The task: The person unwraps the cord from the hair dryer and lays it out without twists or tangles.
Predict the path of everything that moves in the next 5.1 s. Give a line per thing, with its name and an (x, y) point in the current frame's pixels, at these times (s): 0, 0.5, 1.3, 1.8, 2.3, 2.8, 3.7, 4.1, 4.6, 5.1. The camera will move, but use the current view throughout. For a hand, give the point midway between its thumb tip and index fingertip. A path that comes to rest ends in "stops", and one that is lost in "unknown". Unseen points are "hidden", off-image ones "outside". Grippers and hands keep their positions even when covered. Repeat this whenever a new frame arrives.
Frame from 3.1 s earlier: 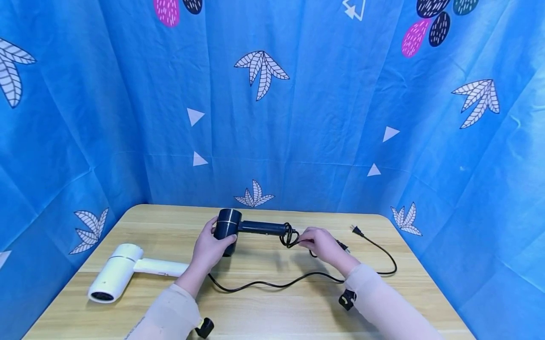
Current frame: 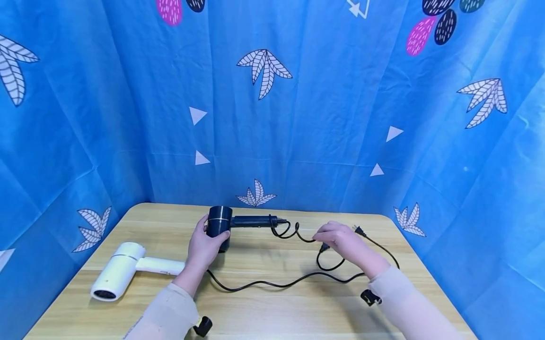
black hair dryer: (231, 222) (231, 224) (236, 225) (235, 225) (232, 222) (224, 219) (209, 215) (200, 213) (194, 215) (193, 221)
black hair dryer's power cord: (311, 241) (315, 222) (319, 208) (323, 214) (327, 220) (329, 218) (327, 210) (327, 208) (326, 220) (320, 238)
left hand: (212, 223) (212, 225) (217, 226) (216, 225) (211, 224) (203, 221) (189, 217) (179, 215) (172, 216) (172, 220)
right hand: (313, 242) (320, 223) (323, 211) (330, 217) (339, 225) (347, 224) (359, 213) (365, 211) (375, 224) (369, 242)

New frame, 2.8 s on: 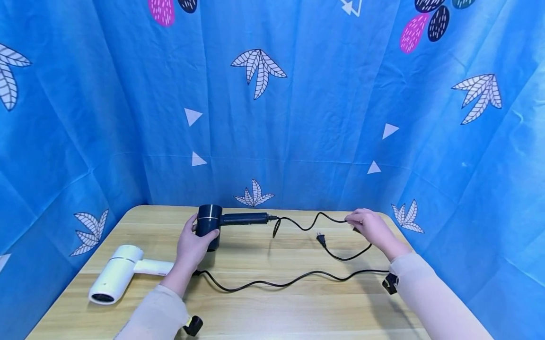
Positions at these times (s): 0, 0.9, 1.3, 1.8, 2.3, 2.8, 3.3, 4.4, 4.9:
black hair dryer: (221, 220) (206, 216) (198, 214) (192, 216) (191, 222) (190, 226) (190, 229) (188, 233) (187, 233)
black hair dryer's power cord: (326, 216) (325, 208) (325, 207) (324, 219) (318, 236) (311, 245) (309, 248) stops
left hand: (201, 222) (186, 218) (176, 216) (169, 217) (169, 222) (169, 225) (168, 228) (166, 231) (166, 232)
right hand: (344, 222) (356, 211) (363, 209) (373, 221) (366, 240) (357, 249) (354, 256) stops

